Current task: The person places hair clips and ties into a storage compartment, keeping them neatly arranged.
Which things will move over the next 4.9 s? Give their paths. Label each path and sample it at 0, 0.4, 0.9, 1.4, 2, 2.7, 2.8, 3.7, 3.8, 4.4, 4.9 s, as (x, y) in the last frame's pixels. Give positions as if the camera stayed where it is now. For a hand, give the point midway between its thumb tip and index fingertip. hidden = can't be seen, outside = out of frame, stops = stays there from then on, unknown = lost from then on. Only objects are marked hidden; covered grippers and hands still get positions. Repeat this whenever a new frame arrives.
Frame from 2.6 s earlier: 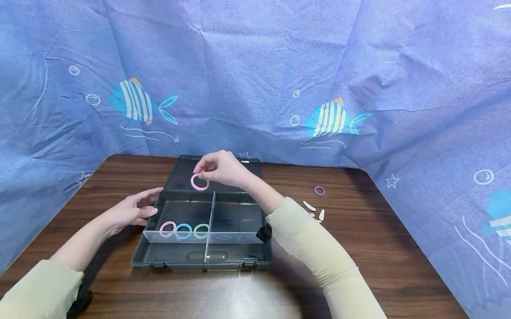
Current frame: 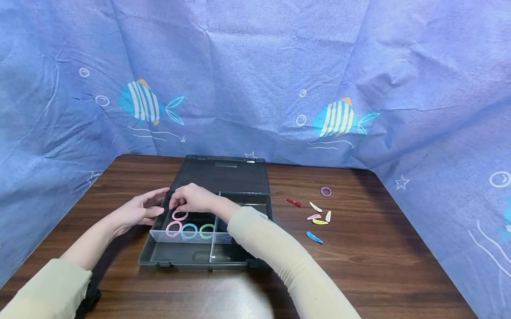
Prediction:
right hand: (171, 211) (176, 213) (188, 211) (207, 202) (243, 192) (287, 171) (293, 170) (327, 171) (329, 173) (334, 184) (329, 189)

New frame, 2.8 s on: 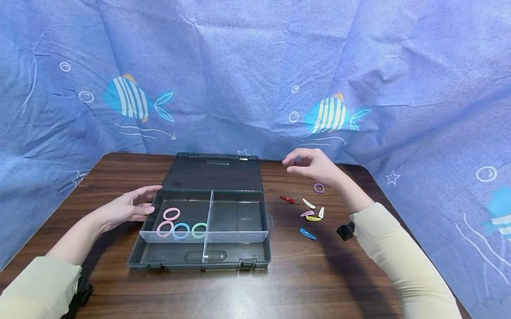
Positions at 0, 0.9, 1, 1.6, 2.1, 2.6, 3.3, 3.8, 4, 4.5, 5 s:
purple hair tie: (319, 188) (319, 188) (319, 188) (319, 188) (318, 188) (320, 190) (319, 191) (320, 188) (320, 187) (315, 182) (308, 175)
right hand: (286, 168) (320, 168) (322, 170) (326, 181) (322, 186) (321, 188) (321, 187) (321, 185) (320, 184) (316, 178) (309, 171)

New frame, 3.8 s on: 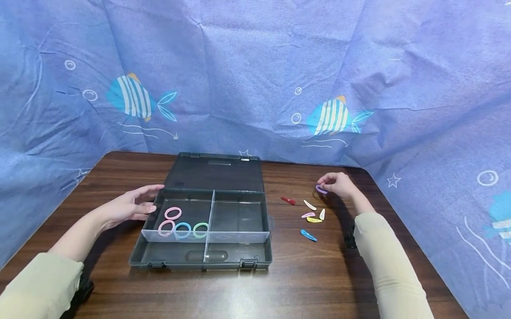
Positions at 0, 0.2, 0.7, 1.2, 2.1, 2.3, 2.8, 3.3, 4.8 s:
purple hair tie: (322, 190) (322, 189) (317, 183) (311, 176) (285, 165) (277, 163) (251, 160) (224, 166) (186, 212)
right hand: (322, 186) (322, 185) (318, 179) (311, 172) (285, 160) (276, 157) (248, 154) (219, 160) (178, 209)

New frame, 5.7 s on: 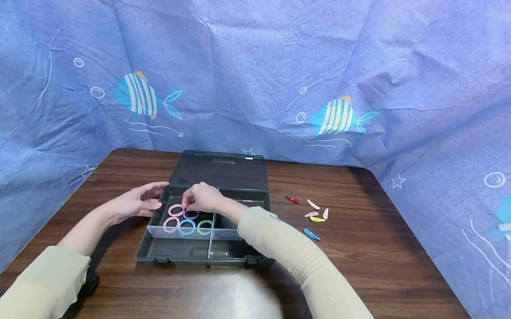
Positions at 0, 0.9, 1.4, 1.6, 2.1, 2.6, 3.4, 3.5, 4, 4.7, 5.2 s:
right hand: (184, 210) (185, 207) (202, 197) (210, 195) (235, 192) (264, 204) (307, 229) (309, 229) (310, 233) (309, 236) (307, 237)

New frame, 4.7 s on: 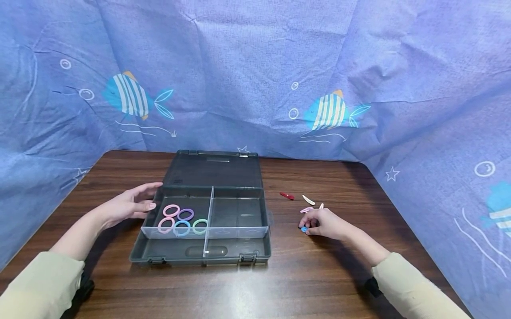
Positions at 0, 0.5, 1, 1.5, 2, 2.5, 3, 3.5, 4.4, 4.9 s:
blue snap hair clip: (305, 229) (305, 229) (296, 223) (283, 216) (260, 208) (241, 205) (225, 217) (219, 223) (220, 225) (225, 225)
right hand: (304, 232) (302, 233) (294, 226) (278, 217) (257, 209) (236, 206) (221, 218) (217, 225) (217, 226) (225, 220)

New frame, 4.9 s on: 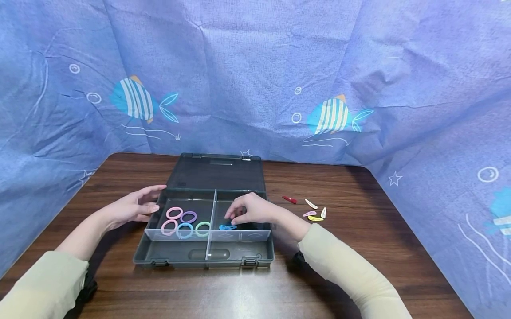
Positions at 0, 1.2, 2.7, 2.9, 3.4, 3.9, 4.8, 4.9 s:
yellow snap hair clip: (315, 219) (315, 219) (311, 219) (310, 220) (309, 221) (305, 220) (290, 204) (286, 203)
right hand: (228, 222) (294, 209) (311, 221) (311, 222) (309, 223) (306, 223) (291, 205) (287, 204)

